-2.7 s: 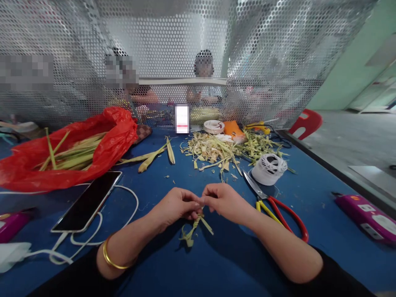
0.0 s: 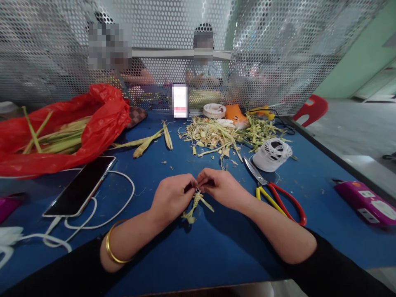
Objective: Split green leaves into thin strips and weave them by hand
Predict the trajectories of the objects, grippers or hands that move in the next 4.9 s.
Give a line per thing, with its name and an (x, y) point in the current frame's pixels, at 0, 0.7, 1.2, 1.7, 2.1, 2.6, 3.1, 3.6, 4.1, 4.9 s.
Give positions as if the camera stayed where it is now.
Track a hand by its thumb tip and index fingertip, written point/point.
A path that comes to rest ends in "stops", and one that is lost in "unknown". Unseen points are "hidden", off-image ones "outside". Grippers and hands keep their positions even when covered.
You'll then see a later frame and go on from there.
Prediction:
small woven leaf figure: (196, 202) (197, 199) (194, 190) (193, 192) (196, 199) (196, 200) (193, 199) (192, 202) (192, 204) (191, 200)
left hand: (192, 187)/(196, 191) (194, 186)/(194, 188) (188, 183)/(189, 187) (187, 182)/(187, 185) (197, 181)/(189, 186) (198, 178)/(192, 186) (198, 181)/(192, 185) (197, 187)/(199, 188) (201, 187)/(198, 189) (197, 183)/(195, 182)
right hand: (207, 188)/(197, 186) (204, 185)/(202, 188) (218, 181)/(213, 187) (201, 177)/(205, 182) (202, 181)/(202, 184) (201, 184)/(204, 186) (202, 185)/(204, 187) (199, 184)/(201, 188) (202, 188)/(198, 186) (198, 186)/(199, 190)

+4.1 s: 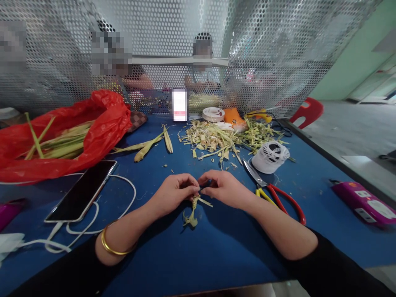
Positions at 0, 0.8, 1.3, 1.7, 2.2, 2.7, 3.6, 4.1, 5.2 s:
small woven leaf figure: (194, 206) (193, 202) (194, 203) (193, 202) (194, 198) (195, 198) (191, 194) (193, 201) (194, 190)
left hand: (202, 189)/(199, 192) (199, 186)/(196, 185) (192, 189)/(196, 191) (189, 186)/(193, 187) (194, 184)/(194, 185) (195, 185)/(195, 187) (186, 178)/(186, 181) (195, 178)/(189, 181) (202, 186)/(202, 179)
right hand: (204, 191)/(199, 189) (200, 189)/(201, 193) (202, 187)/(192, 181) (204, 188)/(193, 180) (203, 184)/(194, 183) (199, 185)/(196, 185) (204, 184)/(209, 190) (198, 182)/(203, 187) (200, 174)/(202, 178)

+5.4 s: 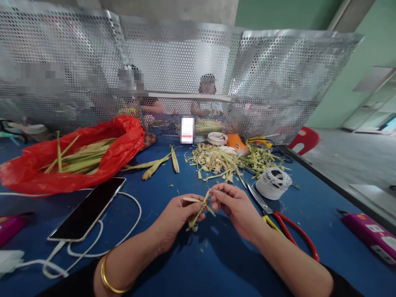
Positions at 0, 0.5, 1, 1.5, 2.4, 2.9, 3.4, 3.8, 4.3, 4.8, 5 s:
small woven leaf figure: (200, 210) (197, 214) (189, 206) (187, 203) (169, 185) (170, 185) (176, 189) (180, 190) (182, 189) (187, 190) (189, 192)
scissors with red and yellow handles: (271, 215) (271, 215) (271, 215) (270, 215) (215, 198) (218, 204) (213, 208) (213, 208) (218, 196) (224, 196) (223, 199)
left hand: (208, 203)/(208, 203) (205, 205)/(204, 208) (199, 202)/(195, 207) (196, 198)/(195, 203) (176, 179)/(175, 184) (177, 179)/(178, 183) (182, 185)/(183, 188) (185, 186)/(185, 189) (187, 182)/(190, 185) (190, 184)/(194, 189) (191, 186)/(197, 190)
right hand: (213, 192)/(212, 195) (213, 192)/(212, 194) (224, 180)/(222, 182) (289, 241)/(279, 221) (207, 207)/(206, 197) (209, 214)/(207, 209) (205, 219)/(209, 215) (203, 217)/(207, 218) (208, 200)/(207, 199) (215, 205)/(213, 190) (215, 209)/(211, 199)

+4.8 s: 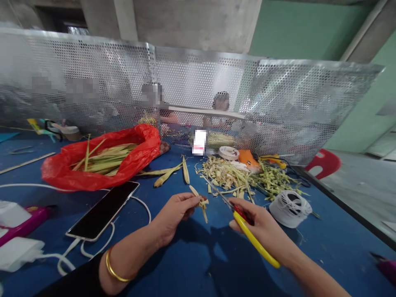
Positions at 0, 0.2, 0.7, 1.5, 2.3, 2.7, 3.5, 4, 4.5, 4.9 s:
small woven leaf figure: (200, 203) (202, 205) (203, 211) (201, 209) (208, 215) (208, 222) (184, 186) (190, 191) stops
scissors with red and yellow handles: (237, 214) (236, 218) (234, 224) (233, 224) (233, 212) (234, 213) (235, 221) stops
left hand: (203, 197)/(207, 202) (205, 199)/(210, 204) (206, 202)/(211, 210) (204, 201)/(210, 206) (213, 208)/(214, 207) (221, 223)/(216, 218) (190, 185)/(187, 179) (198, 193)/(195, 187) (198, 190)/(193, 184) (196, 190)/(191, 185)
right hand: (228, 223)/(225, 206) (228, 227)/(223, 216) (229, 235)/(228, 235) (225, 234)/(223, 233) (222, 219)/(220, 206) (221, 220)/(222, 204) (226, 231)/(221, 217) (223, 233)/(223, 229) (222, 233)/(220, 228) (222, 232)/(219, 220)

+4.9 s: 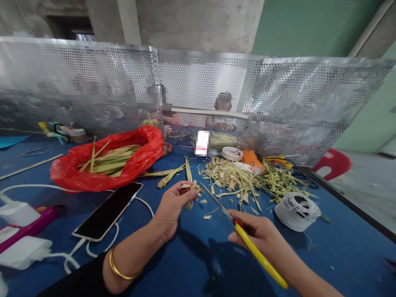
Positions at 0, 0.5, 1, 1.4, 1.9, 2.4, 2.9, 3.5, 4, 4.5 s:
small woven leaf figure: (192, 191) (181, 188) (172, 184) (170, 181) (169, 184) (174, 187) (196, 199) (207, 210) (222, 212) (232, 205)
scissors with red and yellow handles: (238, 226) (241, 238) (209, 237) (241, 210) (239, 212) (252, 219) (281, 231) (276, 229) stops
left hand: (199, 192)/(194, 186) (186, 181)/(186, 179) (176, 173)/(175, 172) (173, 172)/(174, 172) (173, 174)/(175, 174) (177, 177)/(180, 177) (200, 196)/(202, 191) (213, 212)/(212, 206) (215, 206)/(221, 216) (217, 213)/(220, 218)
right hand: (226, 234)/(222, 222) (237, 246)/(234, 243) (211, 249)/(203, 230) (241, 212)/(236, 204) (243, 213)/(234, 206) (252, 221)/(243, 209) (288, 238)/(277, 222) (228, 209)/(226, 199) (226, 202)/(228, 210) (239, 193)/(242, 200)

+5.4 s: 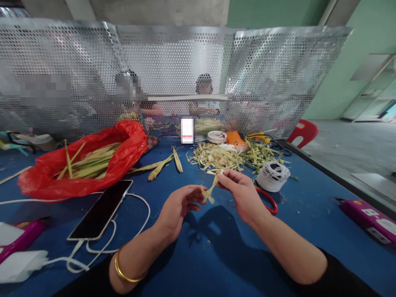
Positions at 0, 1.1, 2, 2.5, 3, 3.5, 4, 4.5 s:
small woven leaf figure: (213, 186) (215, 180) (201, 186) (197, 188) (195, 188) (197, 188) (204, 194) (199, 184)
left hand: (196, 189)/(205, 190) (200, 189)/(200, 186) (203, 190)/(202, 191) (201, 188)/(201, 186) (198, 185)/(199, 187) (200, 187)/(198, 184) (207, 197)/(206, 193) (201, 188)/(200, 185)
right hand: (217, 176)/(220, 180) (223, 171)/(226, 175) (215, 175)/(211, 176) (197, 201)/(199, 208) (197, 202)/(201, 212) (201, 190)/(200, 199) (206, 188)/(207, 189) (207, 186)/(206, 187)

